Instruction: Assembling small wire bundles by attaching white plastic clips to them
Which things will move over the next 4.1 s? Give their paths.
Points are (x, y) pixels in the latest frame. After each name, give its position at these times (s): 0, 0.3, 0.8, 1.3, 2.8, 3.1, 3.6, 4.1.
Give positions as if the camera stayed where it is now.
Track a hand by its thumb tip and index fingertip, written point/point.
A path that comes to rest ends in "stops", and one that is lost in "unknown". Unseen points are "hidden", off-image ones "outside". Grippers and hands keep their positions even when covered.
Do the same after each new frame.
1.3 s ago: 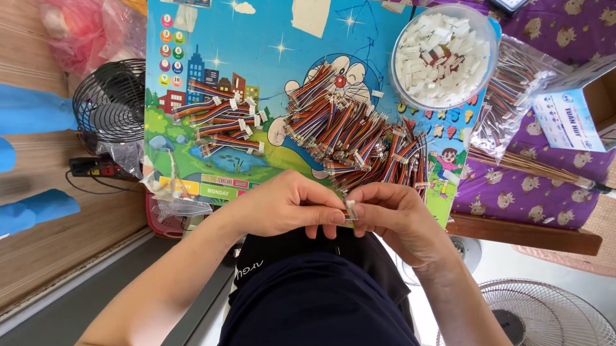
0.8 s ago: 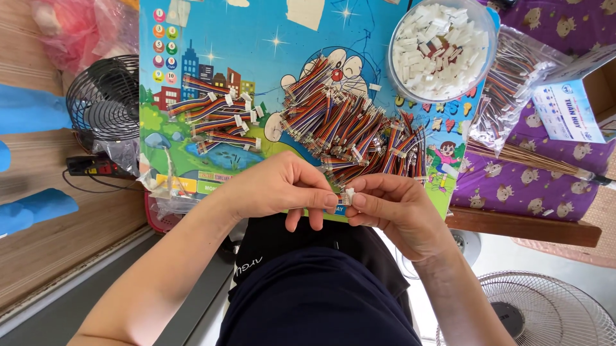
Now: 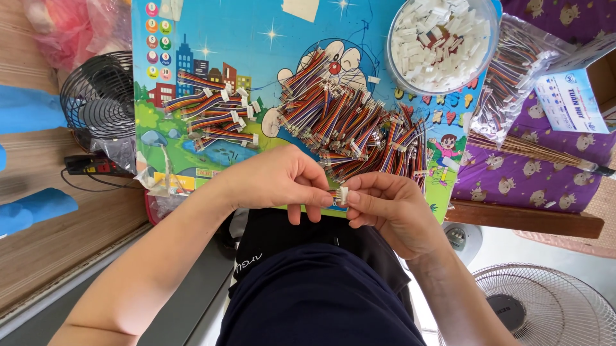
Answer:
small white plastic connector clip: (344, 195) (343, 192) (345, 190) (341, 183) (338, 180) stops
short multicolored wire bundle: (334, 196) (334, 193) (335, 190) (333, 184) (330, 181) stops
left hand: (329, 203)/(335, 206) (330, 200)/(335, 204) (329, 198)/(336, 203) (330, 189)/(333, 198) (326, 185)/(317, 196) (327, 185)/(318, 198) (328, 177)/(324, 186) (329, 179)/(320, 184)
right hand: (350, 197)/(347, 189) (346, 192)/(344, 181) (348, 192)/(344, 185) (340, 185)/(342, 176) (336, 183)/(337, 176) stops

